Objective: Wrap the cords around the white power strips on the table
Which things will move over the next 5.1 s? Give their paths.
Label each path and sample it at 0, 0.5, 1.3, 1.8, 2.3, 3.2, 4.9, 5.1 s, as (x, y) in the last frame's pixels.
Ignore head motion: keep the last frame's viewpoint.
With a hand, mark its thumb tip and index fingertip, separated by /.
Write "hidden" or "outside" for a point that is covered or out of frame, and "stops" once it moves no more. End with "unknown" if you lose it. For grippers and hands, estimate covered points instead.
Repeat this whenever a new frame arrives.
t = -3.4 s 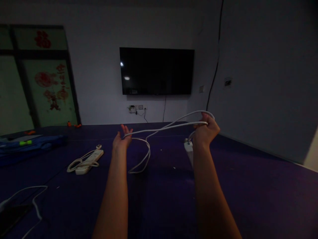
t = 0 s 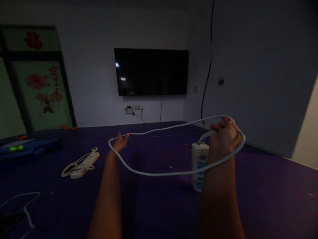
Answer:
white power strip with blue sockets and cord: (200, 167) (203, 169) (203, 176) (205, 154) (168, 160) (182, 157) (209, 191) (206, 190)
left hand: (128, 133)/(125, 131) (108, 135)/(94, 132) (119, 141)/(117, 129) (115, 119)/(107, 109) (132, 115)/(129, 111) (106, 127)/(109, 119) (78, 130)/(92, 128) (83, 123)/(90, 123)
right hand: (226, 119)/(223, 120) (240, 124)/(239, 119) (221, 119)/(219, 117) (171, 132)/(172, 128) (138, 141)/(144, 145) (172, 118)/(171, 127) (169, 141)/(170, 142) (166, 142)/(167, 143)

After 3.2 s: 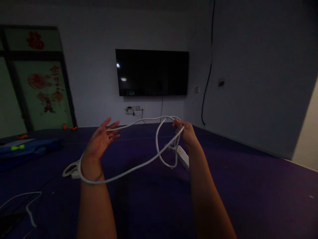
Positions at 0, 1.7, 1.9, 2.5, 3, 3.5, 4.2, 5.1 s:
white power strip with blue sockets and cord: (184, 158) (211, 192) (208, 191) (212, 195) (175, 173) (177, 172) (179, 170) (186, 160)
left hand: (109, 127)/(111, 119) (81, 131)/(95, 129) (86, 123)/(93, 123) (112, 122)/(109, 115) (159, 129)/(158, 124) (167, 151)/(152, 129) (162, 143)/(157, 128) (101, 127)/(88, 114)
right hand: (174, 119)/(173, 128) (170, 142)/(171, 143) (167, 143)/(168, 144) (158, 152)/(155, 146) (152, 145)/(151, 145) (156, 135)/(157, 141) (161, 127)/(160, 138) (184, 123)/(185, 126)

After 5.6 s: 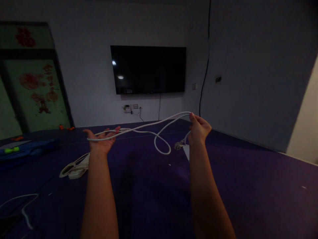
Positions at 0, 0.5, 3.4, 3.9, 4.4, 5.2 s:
white power strip with blue sockets and cord: (187, 152) (193, 157) (254, 152) (239, 154) (179, 165) (191, 180)
left hand: (85, 130)/(109, 128) (78, 126)/(82, 128) (19, 160)/(27, 168) unknown
right hand: (191, 113)/(191, 115) (201, 120)/(203, 123) (205, 110)/(218, 116) (190, 131)/(200, 128) (152, 132)/(153, 122) (192, 112)/(188, 118)

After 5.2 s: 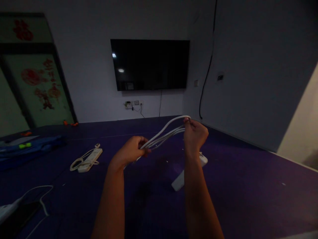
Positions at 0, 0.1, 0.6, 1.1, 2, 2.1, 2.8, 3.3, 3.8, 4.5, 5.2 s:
white power strip with blue sockets and cord: (182, 179) (184, 178) (188, 173) (189, 138) (174, 149) (168, 148) (170, 158) (171, 160) (173, 162) (175, 159) (176, 158)
left hand: (151, 152)/(150, 149) (150, 153)/(147, 152) (119, 123)/(123, 130) (81, 135)/(84, 137) (19, 162)/(28, 159) (31, 154)/(40, 153) (93, 131)/(94, 133) (118, 145)/(118, 147) (97, 133)/(102, 134) (136, 164)/(139, 158) (114, 155)/(119, 159)
right hand: (188, 118)/(184, 123) (191, 120)/(188, 125) (184, 123)/(185, 128) (167, 111)/(170, 115) (161, 151)/(163, 154) (164, 155)/(166, 158) (157, 171)/(160, 173) (152, 172)/(154, 174) (119, 208)/(123, 217) (128, 208)/(131, 204) (163, 172)/(162, 173)

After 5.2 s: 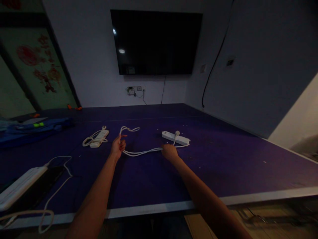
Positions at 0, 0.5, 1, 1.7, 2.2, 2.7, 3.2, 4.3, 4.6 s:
left hand: (122, 133)/(126, 137) (135, 138)/(135, 144) (136, 140)/(136, 143) (138, 140)/(133, 137) (147, 157)/(156, 146) (151, 158)/(152, 155) (157, 161)/(154, 156) (154, 159)/(151, 156) (152, 157)/(151, 154)
right hand: (163, 150)/(162, 151) (161, 146)/(158, 138) (157, 149)/(153, 144) (157, 149)/(158, 151) (157, 151)/(159, 152) (158, 149)/(156, 144) (164, 151)/(160, 143) (162, 149)/(164, 152) (161, 150)/(165, 156)

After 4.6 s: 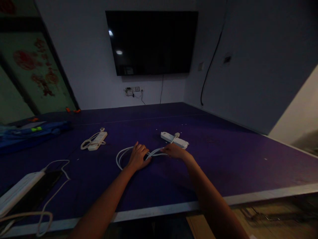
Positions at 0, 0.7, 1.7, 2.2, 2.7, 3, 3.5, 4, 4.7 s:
left hand: (151, 157)/(150, 154) (155, 159)/(151, 151) (143, 149)/(144, 145) (139, 146)/(140, 141) (141, 143)/(145, 138) (135, 140)/(146, 143) (138, 141)/(144, 140) (137, 141)/(140, 139) (146, 148)/(145, 145)
right hand: (160, 150)/(164, 157) (159, 149)/(169, 157) (166, 140)/(171, 139) (158, 149)/(154, 148) (151, 158)/(146, 159) (151, 159)/(146, 158) (145, 159)/(144, 160) (140, 168)/(142, 168) (159, 146)/(159, 139)

